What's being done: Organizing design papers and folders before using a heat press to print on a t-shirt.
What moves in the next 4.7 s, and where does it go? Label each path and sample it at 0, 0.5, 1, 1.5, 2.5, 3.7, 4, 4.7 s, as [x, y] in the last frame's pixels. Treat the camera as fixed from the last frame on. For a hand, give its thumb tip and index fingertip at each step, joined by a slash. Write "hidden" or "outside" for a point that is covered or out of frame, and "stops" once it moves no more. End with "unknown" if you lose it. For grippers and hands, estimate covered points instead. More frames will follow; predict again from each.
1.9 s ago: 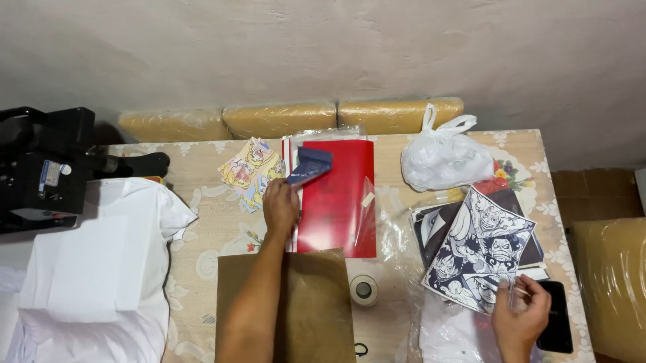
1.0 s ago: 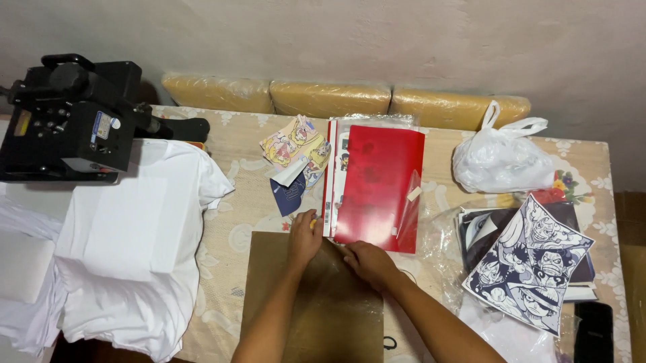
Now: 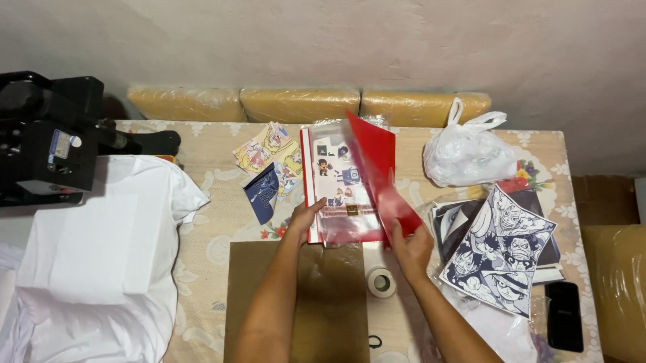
red folder: [378, 171] [416, 179] [371, 168] [358, 190] stops
clear-front folder with red spine and designs: [337, 185] [317, 183] [207, 188] [297, 196] [323, 299] [307, 321] [301, 319] [329, 309]
left hand: [323, 199]/[317, 201] [302, 218]/[288, 208] [218, 246]/[210, 226] [276, 245]/[270, 231] [312, 289]/[319, 290] [243, 300]/[248, 294] [239, 303]/[243, 295] [347, 314]/[331, 302]
right hand: [395, 225]/[403, 226] [415, 238]/[414, 247] [371, 237]/[368, 233] [369, 257]/[371, 249] outside/[312, 318] [368, 330]/[367, 289] [354, 329]/[342, 310] [342, 323]/[337, 312]

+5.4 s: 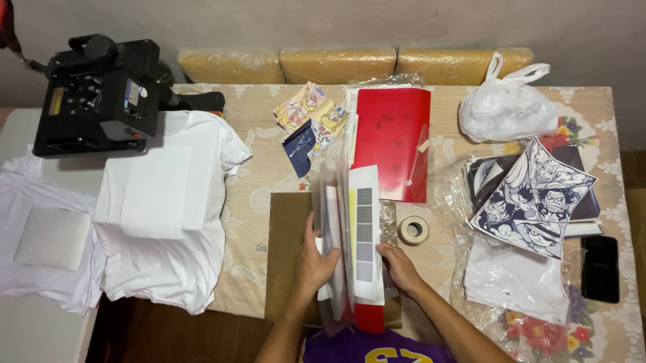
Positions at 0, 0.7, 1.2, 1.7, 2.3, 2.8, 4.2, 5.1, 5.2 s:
red folder: [392, 142] [392, 142] [392, 142] [392, 142] [392, 142] [392, 142] [390, 137] [406, 108] [402, 106]
clear-front folder with red spine and designs: [350, 247] [367, 242] [367, 245] [371, 242] [489, 165] [543, 174] [521, 185] stops
left hand: [334, 255]/[310, 214] [356, 240]/[342, 223] [339, 234]/[342, 230] [396, 257]/[387, 226] [385, 248]/[375, 217] [387, 266]/[383, 242] [353, 169]/[337, 169] [383, 150]/[381, 163] [364, 150]/[365, 163]
right hand: [381, 246]/[376, 245] [403, 237]/[391, 236] [405, 242]/[396, 243] [385, 257]/[383, 248] [499, 205]/[507, 187] [546, 192]/[562, 181] [419, 297]/[422, 284] [402, 191]/[400, 168] [413, 180]/[411, 171]

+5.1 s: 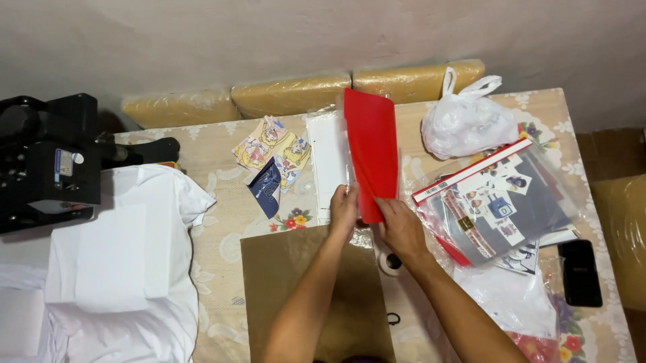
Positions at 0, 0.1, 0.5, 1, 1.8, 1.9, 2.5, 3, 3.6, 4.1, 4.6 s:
red folder: [370, 153] [366, 151] [421, 156] [416, 156] [407, 217] [405, 227] [272, 307] [272, 307] [382, 170] [385, 141] [390, 136]
clear plastic sleeve of taped white papers: [327, 164] [327, 164] [355, 166] [335, 172] [315, 222] [315, 230] outside [272, 315] [285, 289] [294, 277] [293, 277]
left hand: [356, 182]/[356, 196] [337, 184]/[340, 195] [337, 201]/[322, 196] [319, 213]/[307, 204] [295, 257]/[291, 254] [291, 263]/[288, 261] outside [285, 343]/[280, 322] [277, 318]/[255, 293] [286, 306]/[268, 301] [286, 304]/[271, 300]
right hand: [382, 221]/[376, 199] [392, 209]/[388, 201] [439, 212]/[446, 206] [426, 215]/[433, 205] [440, 224]/[452, 195] [442, 226]/[453, 197] [368, 237]/[378, 218] [332, 272]/[344, 245] [384, 199]/[398, 191] [358, 183]/[385, 164] [369, 183]/[372, 181]

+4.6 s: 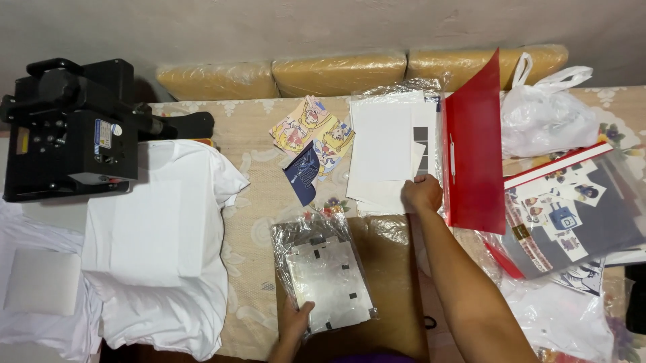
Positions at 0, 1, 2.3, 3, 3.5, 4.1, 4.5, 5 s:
red folder: [474, 151] [474, 151] [424, 151] [383, 189] stops
clear plastic sleeve of taped white papers: [323, 277] [324, 223] [378, 162] hidden hidden hidden hidden hidden
long folded zombie face print: [386, 148] [440, 219] [333, 294] [317, 314] [303, 333] [321, 306] [328, 302] [299, 301]
left hand: [312, 302]/[296, 294] [309, 261]/[297, 244] [309, 306]/[304, 284] [296, 316]/[290, 290] [285, 309]/[298, 290] [291, 307]/[290, 293] [291, 312]/[290, 298] [280, 305]/[291, 297]
right hand: [409, 184]/[413, 182] [476, 241]/[481, 239] [410, 210]/[408, 197] [349, 319]/[341, 288] [306, 344]/[306, 320] [370, 331]/[367, 314] [339, 332]/[333, 307] [290, 355]/[310, 305]

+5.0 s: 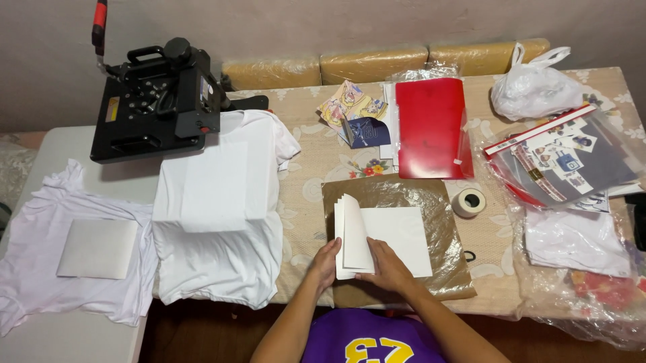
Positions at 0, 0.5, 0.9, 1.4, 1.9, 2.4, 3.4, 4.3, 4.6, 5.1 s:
long folded zombie face print: [355, 238] [361, 237] [363, 233] [387, 206] [387, 213] [389, 207] [387, 231] [396, 205] [405, 195] [439, 124]
folded dark purple print with white back: [399, 240] [399, 240] [411, 216] hidden hidden hidden hidden hidden hidden [397, 198]
left hand: [341, 237]/[347, 237] [347, 235]/[355, 235] [324, 237]/[329, 237] [286, 247]/[293, 245] [286, 277]/[291, 274] [352, 305]/[351, 303] [381, 326]/[374, 321] [386, 308]/[384, 308] [387, 295]/[385, 302] [348, 260]/[337, 261]
right hand: [355, 277]/[367, 239] [360, 275]/[372, 237] [400, 228]/[398, 234] [488, 189]/[490, 196] [492, 167]/[497, 170] [451, 122]/[451, 129] [424, 158]/[422, 170] [433, 148]/[439, 148] [448, 135]/[455, 134] [476, 112]/[485, 108]

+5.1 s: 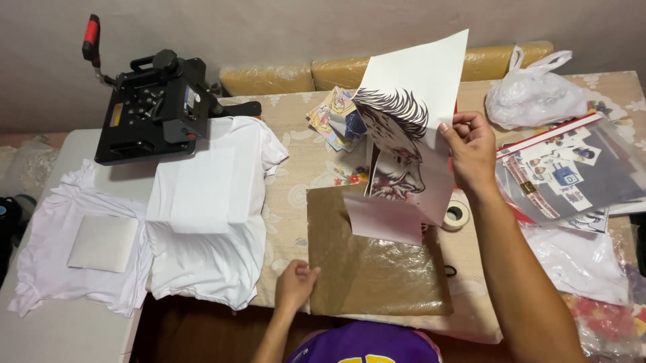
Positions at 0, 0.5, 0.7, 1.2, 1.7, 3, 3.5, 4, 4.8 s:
long folded zombie face print: [406, 136] [324, 159] [284, 182] [185, 202] [92, 226] [140, 268] [17, 298] outside [173, 240]
folded dark purple print with white back: [386, 207] [411, 181] stops
left hand: [320, 269]/[310, 269] [335, 266]/[292, 199] [278, 232]/[277, 212] [163, 242]/[173, 224] [14, 277]/[23, 246] [86, 274]/[99, 257] outside outside [150, 219]/[154, 219]
right hand: [443, 125]/[452, 121] [310, 231]/[303, 217] [284, 253]/[280, 243] [325, 242]/[317, 233] [293, 253]/[288, 248] [227, 310]/[221, 272] [13, 320]/[18, 286] [5, 315]/[8, 289] [193, 210]/[193, 195]

